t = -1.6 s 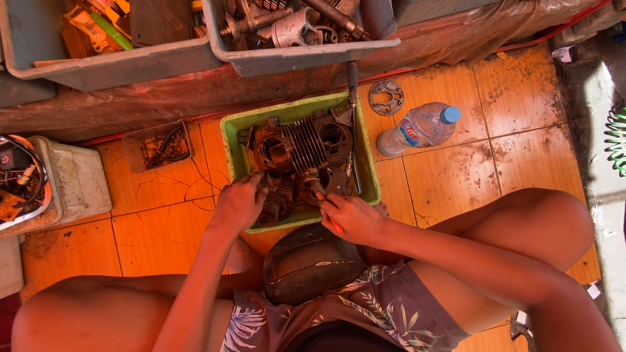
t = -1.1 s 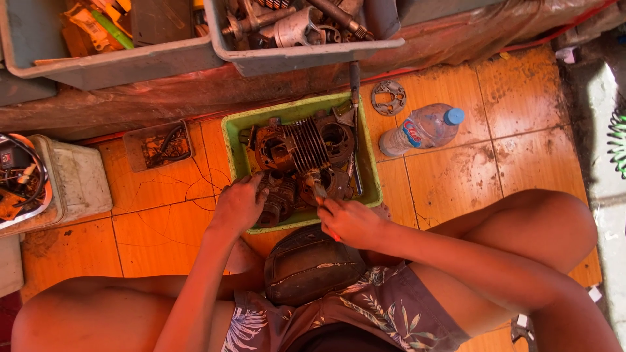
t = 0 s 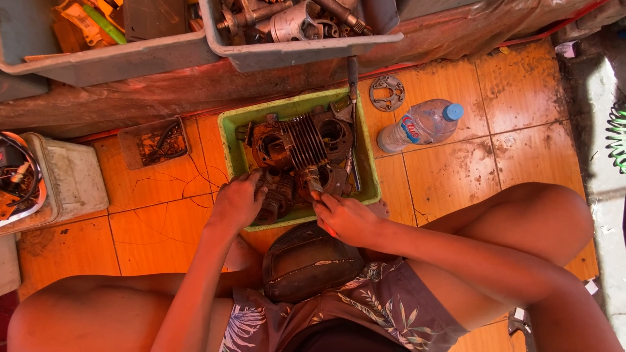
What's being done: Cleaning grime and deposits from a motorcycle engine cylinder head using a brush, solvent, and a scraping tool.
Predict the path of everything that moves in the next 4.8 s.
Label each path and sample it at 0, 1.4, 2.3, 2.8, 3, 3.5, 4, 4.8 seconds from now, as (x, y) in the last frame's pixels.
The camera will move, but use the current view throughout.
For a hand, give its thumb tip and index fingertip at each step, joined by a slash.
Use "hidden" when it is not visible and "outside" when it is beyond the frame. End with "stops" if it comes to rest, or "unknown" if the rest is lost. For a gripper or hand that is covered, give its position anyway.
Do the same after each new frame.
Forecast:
paintbrush with orange-red handle: (319, 200) (319, 204) (337, 178) (337, 180) (333, 186) (338, 182) (344, 179) (338, 185)
left hand: (263, 191)/(259, 172) (265, 191)/(261, 173) (272, 188)/(273, 162) (293, 176)/(281, 161) (288, 166)/(281, 159) (264, 149)/(260, 155) (276, 149)/(265, 159) (273, 152)/(265, 158)
right hand: (323, 219)/(313, 201) (330, 222)/(319, 217) (336, 181)/(332, 182) (340, 188)/(338, 184) (333, 191)/(331, 188) (336, 187)/(339, 189) (340, 183)/(340, 186) (336, 187)/(334, 187)

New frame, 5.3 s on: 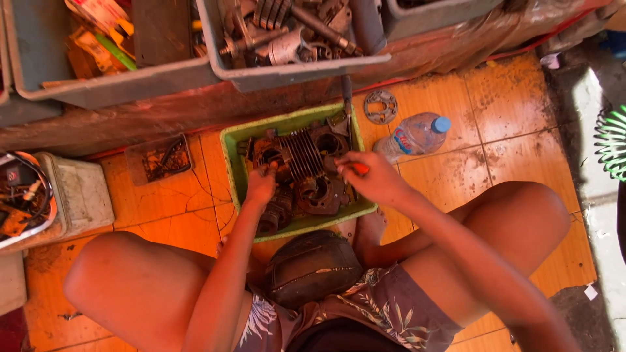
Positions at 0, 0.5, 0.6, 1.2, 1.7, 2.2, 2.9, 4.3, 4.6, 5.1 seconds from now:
paintbrush with orange-red handle: (347, 166) (344, 196) (347, 198) (354, 195) (347, 182) (337, 192) (346, 182) (326, 205) (335, 196) (326, 182)
right hand: (344, 169)/(338, 165) (338, 195)/(334, 188) (336, 194)/(342, 189) (350, 191)/(346, 186) (371, 165)/(351, 170) (333, 185)/(332, 183) (336, 179)/(339, 172) (318, 205)/(316, 192) (332, 197)/(332, 184) (317, 186)/(319, 177)

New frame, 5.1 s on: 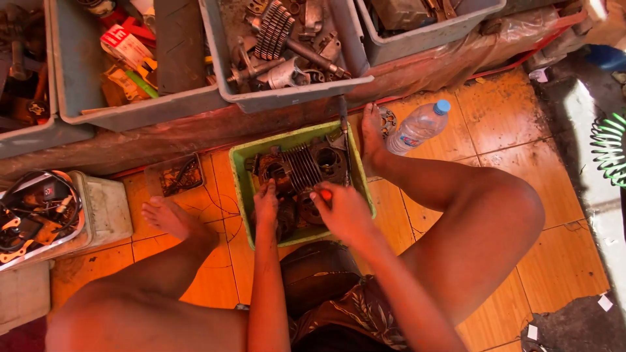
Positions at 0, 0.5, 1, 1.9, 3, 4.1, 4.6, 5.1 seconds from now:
paintbrush with orange-red handle: (322, 194) (309, 161) (312, 171) (311, 157) (301, 144) (293, 160) (288, 167) (288, 174)
right hand: (313, 197)/(316, 190) (307, 171)/(306, 176) (312, 176)/(317, 178) (310, 164)/(309, 167) (295, 153)/(296, 156) (289, 168)/(290, 173) (282, 171)/(287, 174) (288, 181)/(295, 183)

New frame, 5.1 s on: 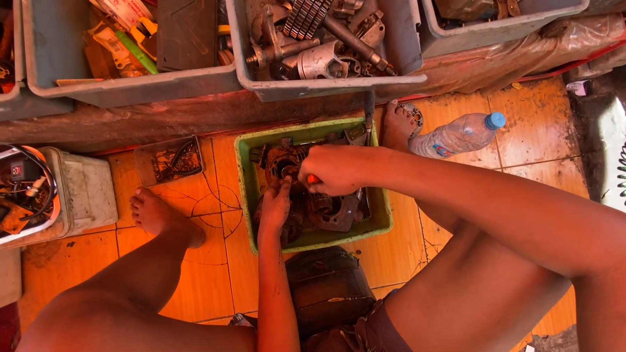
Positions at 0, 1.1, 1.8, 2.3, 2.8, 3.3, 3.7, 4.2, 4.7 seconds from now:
paintbrush with orange-red handle: (313, 182) (309, 172) (290, 156) (284, 155) (288, 152) (281, 143) (278, 141) (274, 154) (280, 178)
left hand: (290, 174)/(281, 178) (290, 174)/(282, 179) (285, 174)/(281, 182) (288, 173)/(282, 182) (288, 174)/(281, 183) (287, 173)/(281, 183) (282, 174)/(280, 183) (278, 174)/(279, 186) (250, 175)/(280, 181)
right hand: (313, 191)/(319, 192) (317, 172)/(320, 170) (285, 156)/(299, 158) (284, 168)/(293, 164) (283, 149)/(297, 148) (273, 144)/(283, 143) (275, 151)/(288, 147) (276, 156)/(288, 156) (287, 185)/(273, 177)

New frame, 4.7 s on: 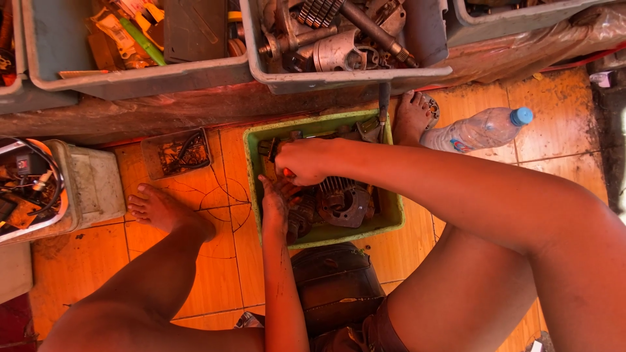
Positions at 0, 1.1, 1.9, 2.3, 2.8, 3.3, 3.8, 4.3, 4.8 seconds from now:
paintbrush with orange-red handle: (288, 172) (278, 169) (288, 147) (285, 145) (283, 148) (276, 148) (282, 138) (284, 139) (285, 146)
left hand: (257, 168)/(286, 173) (257, 171)/(286, 170) (259, 169)/(288, 171) (259, 169)/(290, 170) (203, 219)/(146, 190) (260, 165)/(277, 166) (262, 167)/(290, 171) stops
right hand: (295, 180)/(280, 171) (289, 176)/(282, 169) (289, 161)/(293, 162) (287, 150)/(294, 148) (284, 155)/(297, 151) (277, 153)/(287, 150) (281, 141)/(289, 129) (286, 144)/(292, 138) (286, 151)/(293, 146)

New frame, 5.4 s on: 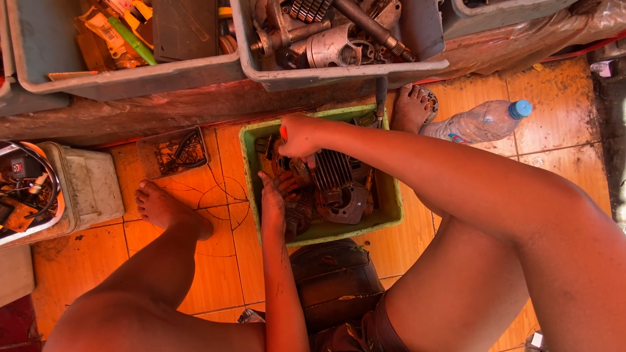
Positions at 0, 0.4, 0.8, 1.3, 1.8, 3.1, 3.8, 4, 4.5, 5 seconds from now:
paintbrush with orange-red handle: (285, 141) (285, 142) (292, 158) (302, 173) (291, 163) (302, 139) (315, 128) (320, 146) (331, 137) (327, 167)
left hand: (245, 182)/(267, 179) (231, 188)/(247, 182) (261, 167)/(287, 169) (258, 168)/(287, 169) (258, 168)/(287, 170) (258, 168)/(285, 170) (259, 168)/(289, 168) (255, 169)/(286, 168) stops
right hand: (283, 151)/(293, 152) (282, 145)/(293, 146) (287, 158)/(292, 149) (292, 169)/(301, 174) (290, 170)/(292, 163) (296, 154)/(309, 151) (309, 134)/(319, 133) (318, 161)/(322, 160) (324, 148)/(332, 150) (321, 181)/(325, 180)

